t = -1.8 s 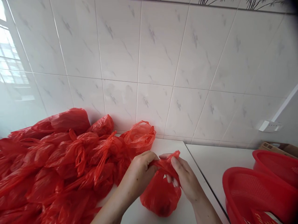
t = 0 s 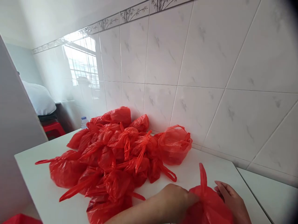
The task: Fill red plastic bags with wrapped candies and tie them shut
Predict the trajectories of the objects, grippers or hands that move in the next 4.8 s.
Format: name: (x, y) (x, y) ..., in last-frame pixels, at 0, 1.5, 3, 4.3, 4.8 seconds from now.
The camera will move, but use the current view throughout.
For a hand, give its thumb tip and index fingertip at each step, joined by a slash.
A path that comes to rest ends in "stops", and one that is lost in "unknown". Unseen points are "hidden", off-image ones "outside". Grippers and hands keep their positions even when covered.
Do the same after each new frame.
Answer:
red plastic bag: (207, 205) (135, 134) stops
red plastic bag: (174, 145) hidden (206, 169) outside outside
right hand: (217, 183)/(215, 184) (214, 182)/(212, 183) (237, 202)/(232, 194) unknown

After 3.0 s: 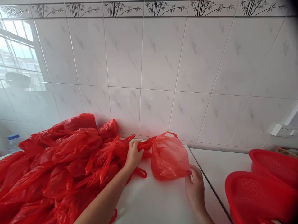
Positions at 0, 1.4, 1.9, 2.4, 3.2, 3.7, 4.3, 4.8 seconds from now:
red plastic bag: (169, 157) (180, 202) (179, 201) (178, 208) (185, 209) stops
handful of wrapped candies: hidden hidden hidden (200, 201) (181, 197) stops
handful of wrapped candies: hidden hidden hidden hidden hidden hidden (260, 210) (184, 206)
left hand: (142, 150)/(142, 143) (149, 202)/(157, 199) (145, 194)/(152, 194) (150, 202)/(156, 199) (150, 201)/(156, 199) (149, 201)/(156, 199) (150, 201)/(156, 200) (147, 200)/(156, 200)

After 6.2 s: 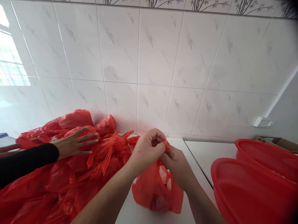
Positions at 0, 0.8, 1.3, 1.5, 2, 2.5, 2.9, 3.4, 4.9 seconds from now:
red plastic bag: (157, 185) (165, 185) (162, 180) (161, 181) (163, 185) (168, 184) (170, 182) (125, 157) (59, 159)
left hand: (162, 146)/(165, 142) (168, 165)/(167, 155) (155, 151)/(153, 155) (156, 151)/(153, 155) (156, 157)/(157, 158) (158, 200)/(162, 207) (174, 201)/(168, 160) (110, 157)/(121, 144) unknown
right hand: (158, 151)/(157, 155) (168, 145)/(165, 156) (172, 146)/(161, 149) (171, 151)/(161, 154) (164, 155)/(159, 151) (171, 154)/(167, 152) (171, 156)/(169, 159) (169, 159)/(169, 159) (168, 160)/(167, 160)

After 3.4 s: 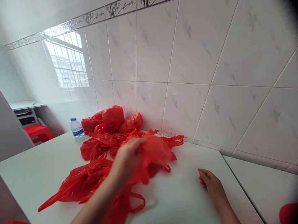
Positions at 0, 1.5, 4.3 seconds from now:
red plastic bag: (150, 156) (101, 142) hidden
red plastic bag: (173, 141) (173, 141) (188, 182)
right hand: (199, 171)/(198, 171) (196, 172)/(195, 171) (185, 170)/(188, 174)

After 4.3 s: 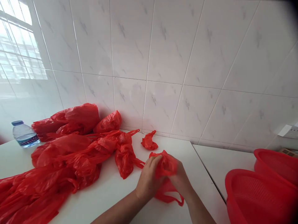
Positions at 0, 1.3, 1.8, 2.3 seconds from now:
red plastic bag: (166, 174) (161, 176) (157, 178) (163, 186)
right hand: (164, 163)/(166, 167) (163, 177)/(162, 182) (165, 181)/(162, 184) (170, 181)/(166, 185)

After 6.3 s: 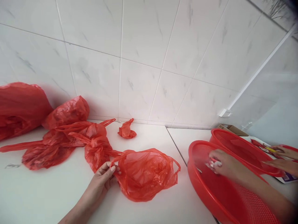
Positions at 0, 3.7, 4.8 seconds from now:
red plastic bag: (146, 174) (142, 175) (146, 166)
handful of wrapped candies: hidden (141, 175) (133, 164)
left hand: (117, 166)/(116, 168) (115, 166)/(116, 169) (116, 145)/(113, 148)

